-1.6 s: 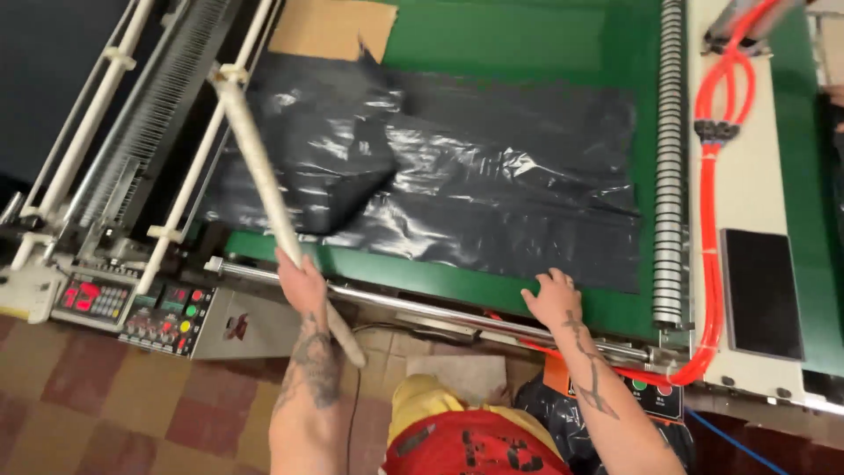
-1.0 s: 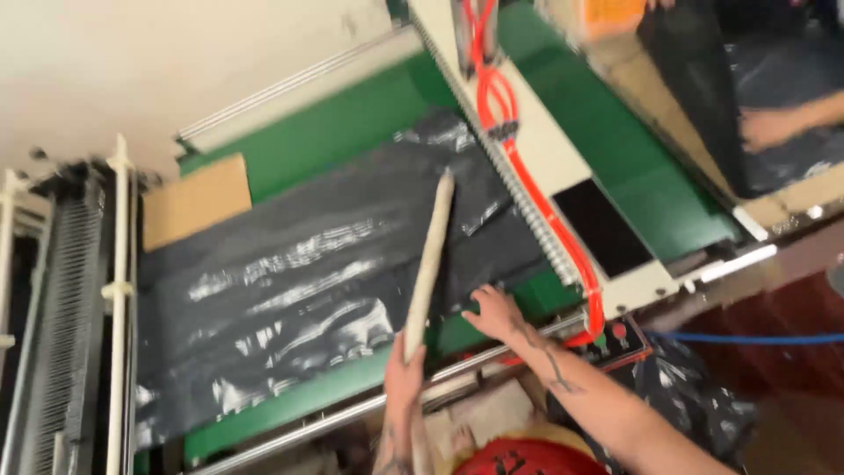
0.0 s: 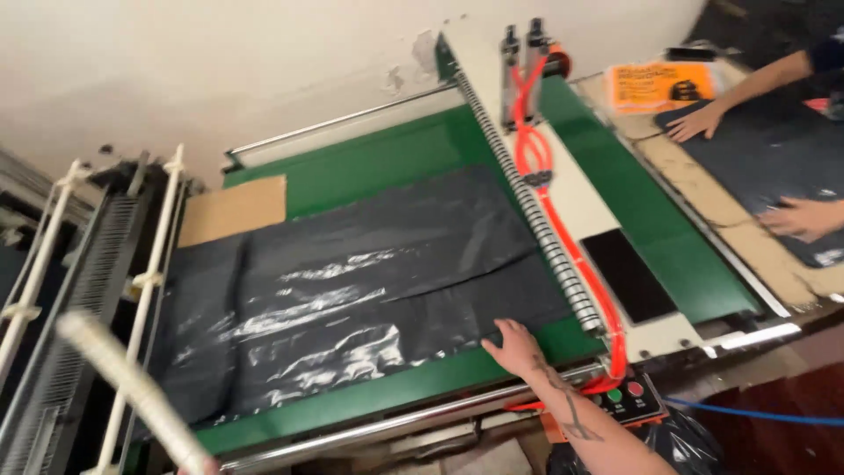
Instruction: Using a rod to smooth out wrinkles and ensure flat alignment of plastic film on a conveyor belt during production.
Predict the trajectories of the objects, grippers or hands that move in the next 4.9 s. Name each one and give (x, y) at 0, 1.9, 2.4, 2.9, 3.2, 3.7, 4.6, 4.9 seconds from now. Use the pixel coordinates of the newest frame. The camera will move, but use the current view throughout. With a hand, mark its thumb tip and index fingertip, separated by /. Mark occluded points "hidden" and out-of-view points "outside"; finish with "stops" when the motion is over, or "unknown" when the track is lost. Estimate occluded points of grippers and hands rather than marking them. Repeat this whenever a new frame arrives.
long white wrapped rod: hidden hidden (485, 320) (292, 343) (221, 410) (305, 378) (288, 366) (234, 387)
right hand: (481, 336)/(497, 319) (503, 371)/(513, 352) (635, 313)/(575, 291) (493, 364)/(502, 333) (497, 369)/(505, 343) (499, 365)/(504, 341) (504, 349)/(507, 331) (501, 363)/(507, 341)

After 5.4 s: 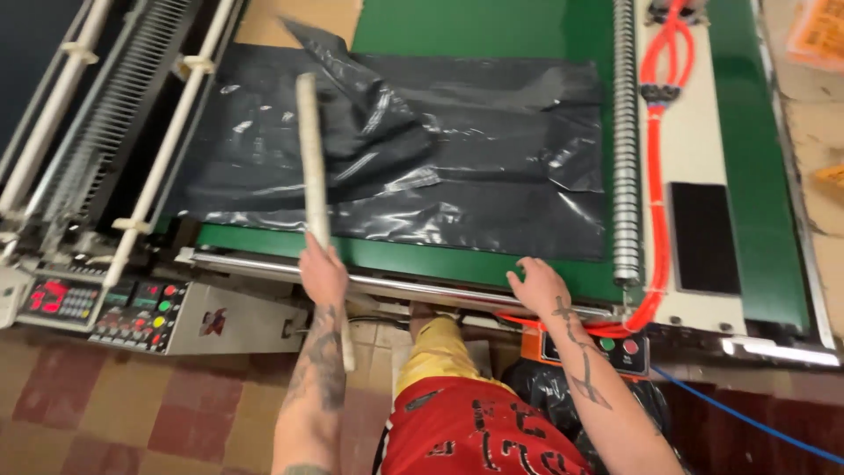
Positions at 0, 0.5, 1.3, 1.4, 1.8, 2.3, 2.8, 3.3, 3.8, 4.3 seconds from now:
long white wrapped rod: (318, 219) (494, 231) (246, 194) (240, 198) (370, 225) (499, 233) (285, 198) (272, 221) (521, 242) (336, 199)
left hand: (333, 249)/(310, 234) (489, 273)/(478, 243) (285, 248)/(257, 241) (283, 248)/(254, 240) (378, 258)/(359, 238) (484, 280)/(477, 250) (314, 251)/(290, 241) (300, 248)/(273, 238) (515, 280)/(502, 251) (346, 256)/(329, 241)
right hand: (509, 276)/(518, 267) (521, 294)/(529, 306) (517, 292)/(527, 308) (517, 291)/(526, 308) (516, 287)/(525, 304) (514, 290)/(524, 304) (518, 292)/(526, 306) (513, 285)/(520, 302) (518, 289)/(525, 305) (518, 291)/(528, 308)

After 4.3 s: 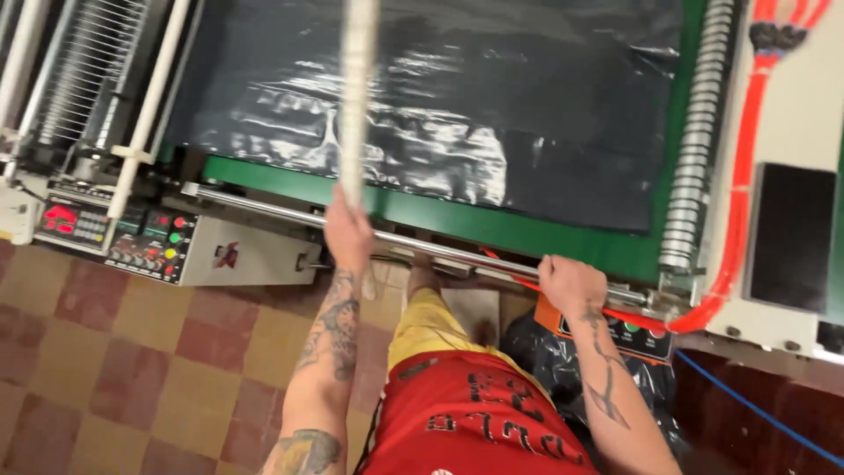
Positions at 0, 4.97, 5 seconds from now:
right hand: (543, 261)/(551, 279) (510, 241)/(515, 242) (511, 239)/(516, 241)

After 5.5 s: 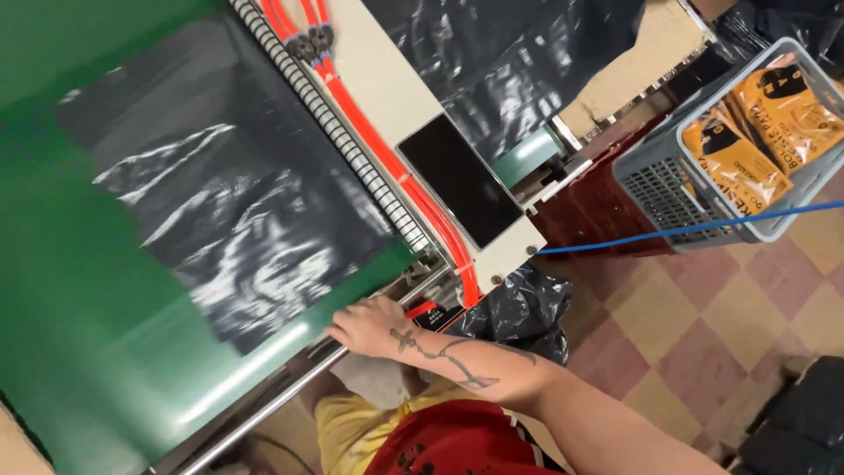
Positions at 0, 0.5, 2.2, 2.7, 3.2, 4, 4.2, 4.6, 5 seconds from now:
long white wrapped rod: hidden hidden (189, 331) hidden hidden (284, 288) (244, 297) outside outside
right hand: (329, 331)/(346, 326) (324, 331)/(347, 323) (311, 300)/(311, 264) (313, 312)/(311, 268) (313, 309)/(309, 267) (328, 320)/(321, 296) (382, 353)/(387, 353) (425, 235)/(453, 187) (334, 360)/(330, 320)

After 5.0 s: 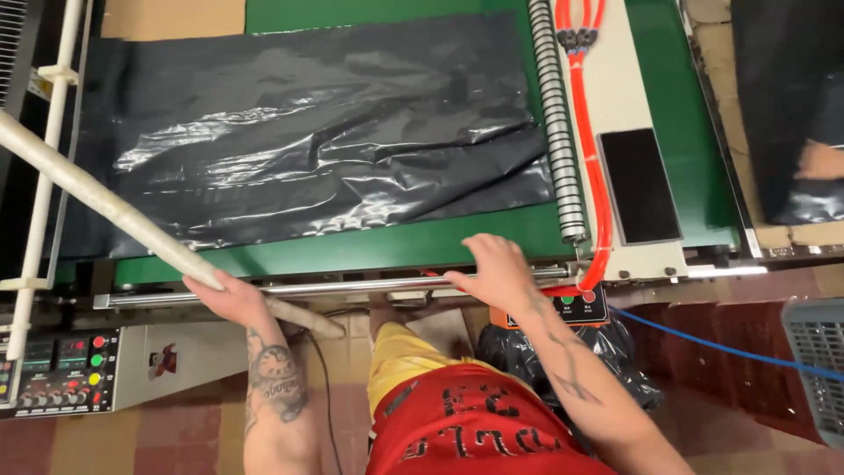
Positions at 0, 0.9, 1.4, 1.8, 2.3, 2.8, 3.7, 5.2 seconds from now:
long white wrapped rod: (156, 240) (420, 186) (185, 191) (173, 227) (403, 225) (380, 177) (187, 217) (137, 225)
left hand: (219, 272)/(185, 276) (411, 254)/(401, 253) (269, 271)/(220, 250) (226, 250)/(194, 255) (416, 243)/(394, 220) (378, 243)/(362, 219) (229, 248)/(195, 245) (204, 258)/(163, 261)
right hand: (450, 275)/(465, 246) (445, 272)/(468, 279) (439, 257)/(468, 273) (456, 276)/(472, 273) (454, 270)/(468, 266) (460, 282)/(471, 263) (448, 276)/(465, 268) (455, 278)/(468, 266)

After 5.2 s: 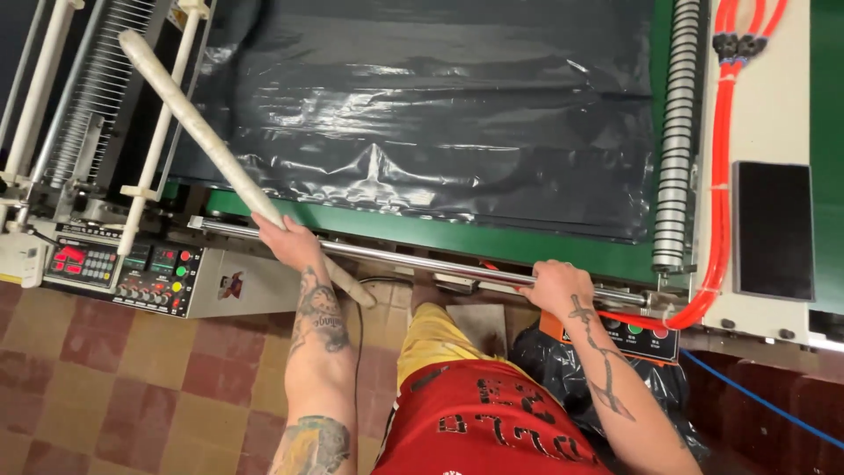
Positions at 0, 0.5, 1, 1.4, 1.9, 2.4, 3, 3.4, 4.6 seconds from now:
long white wrapped rod: (237, 178) (452, 192) (449, 183) (367, 163) (271, 176) (536, 207) (351, 174) (261, 175) (384, 182)
left hand: (287, 219)/(253, 215) (458, 241)/(443, 220) (436, 239)/(423, 213) (381, 229)/(358, 212) (312, 218)/(282, 212) (527, 255)/(516, 227) (367, 228)/(347, 211) (303, 217)/(273, 212) (388, 228)/(370, 208)
right hand: (521, 293)/(537, 284) (520, 284)/(534, 282) (509, 265)/(533, 257) (521, 205)/(542, 196) (529, 264)/(543, 261) (537, 265)/(545, 276) (533, 267)/(549, 284) (529, 267)/(547, 282) (533, 263)/(548, 277)

